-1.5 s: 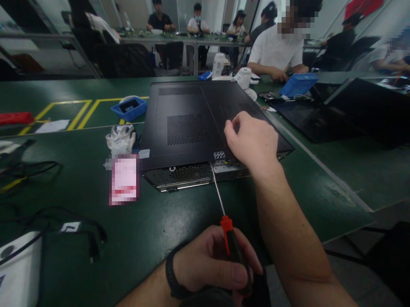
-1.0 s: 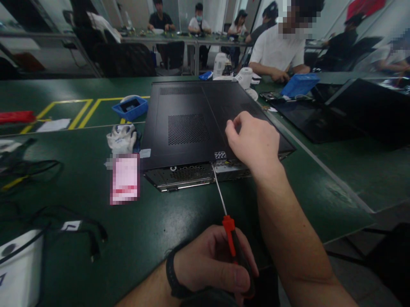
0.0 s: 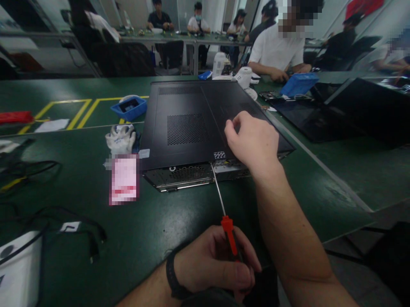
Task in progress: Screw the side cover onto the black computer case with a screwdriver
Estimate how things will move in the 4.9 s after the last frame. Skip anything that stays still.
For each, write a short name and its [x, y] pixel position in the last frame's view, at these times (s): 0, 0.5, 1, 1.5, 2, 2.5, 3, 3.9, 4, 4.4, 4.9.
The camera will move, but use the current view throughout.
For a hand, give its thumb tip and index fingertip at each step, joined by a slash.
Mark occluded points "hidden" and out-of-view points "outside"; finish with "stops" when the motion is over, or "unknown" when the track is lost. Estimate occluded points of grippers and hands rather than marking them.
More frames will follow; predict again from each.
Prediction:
left hand: [246, 277]/[254, 266] [245, 285]/[258, 271] [246, 275]/[250, 264] [244, 287]/[246, 267] [244, 279]/[253, 266] [242, 273]/[256, 262] [240, 276]/[256, 263] [242, 275]/[243, 260] [241, 273]/[247, 260] [242, 276]/[242, 261] [241, 284]/[242, 266]

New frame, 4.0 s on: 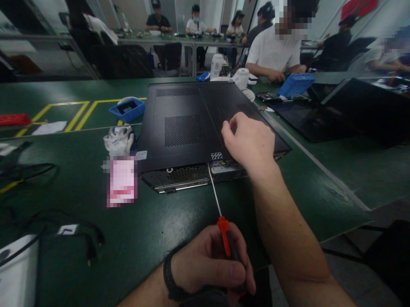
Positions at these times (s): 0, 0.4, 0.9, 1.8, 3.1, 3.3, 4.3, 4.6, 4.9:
left hand: [238, 273]/[244, 260] [239, 277]/[239, 262] [238, 284]/[240, 266] [239, 276]/[242, 260] [235, 277]/[248, 261] [238, 277]/[249, 269] [238, 271]/[242, 253] [241, 273]/[253, 263] [239, 274]/[242, 264]

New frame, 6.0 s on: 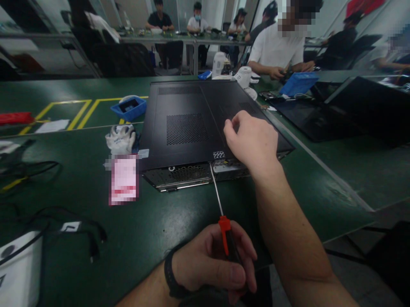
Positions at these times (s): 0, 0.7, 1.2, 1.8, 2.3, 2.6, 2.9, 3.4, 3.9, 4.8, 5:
left hand: [240, 282]/[251, 258] [241, 283]/[240, 260] [245, 280]/[256, 270] [242, 277]/[255, 264] [243, 277]/[245, 263] [242, 281]/[255, 271] [243, 278]/[253, 268] [244, 277]/[245, 266] [245, 278]/[249, 268] stops

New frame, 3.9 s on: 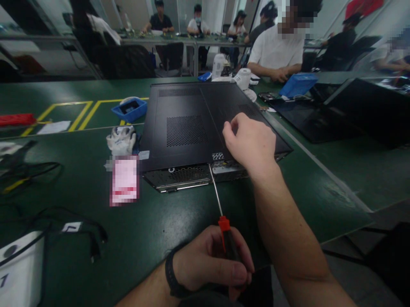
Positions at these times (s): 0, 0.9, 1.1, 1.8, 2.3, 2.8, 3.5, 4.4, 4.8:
left hand: [243, 277]/[247, 267] [243, 275]/[248, 268] [242, 274]/[250, 267] [240, 273]/[246, 267] [241, 273]/[252, 262] [239, 271]/[241, 259] [242, 275]/[245, 263] [241, 275]/[247, 263] [242, 270]/[243, 258]

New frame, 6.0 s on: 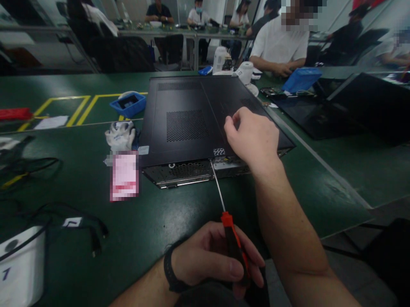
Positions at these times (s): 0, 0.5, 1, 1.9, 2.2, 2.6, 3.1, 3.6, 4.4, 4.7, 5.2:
left hand: [243, 273]/[258, 263] [242, 277]/[251, 263] [240, 276]/[245, 263] [244, 277]/[251, 266] [242, 275]/[244, 262] [245, 271]/[255, 258] [244, 278]/[251, 265] [242, 275]/[242, 257] [241, 273]/[243, 260] [242, 275]/[253, 262] [240, 277]/[243, 253]

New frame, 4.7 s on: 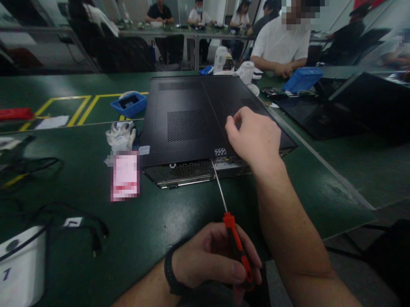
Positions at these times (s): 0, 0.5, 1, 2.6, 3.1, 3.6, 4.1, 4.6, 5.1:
red and black screwdriver: [229, 222] [227, 222] [227, 222] [229, 222] [229, 220] [228, 221] [230, 226] [234, 229] [236, 222]
left hand: [244, 277]/[255, 263] [242, 279]/[245, 254] [241, 287]/[247, 263] [245, 283]/[249, 257] [248, 279]/[252, 257] [244, 283]/[238, 233] [229, 271]/[221, 237] [147, 188]/[133, 173] [150, 186]/[135, 175]

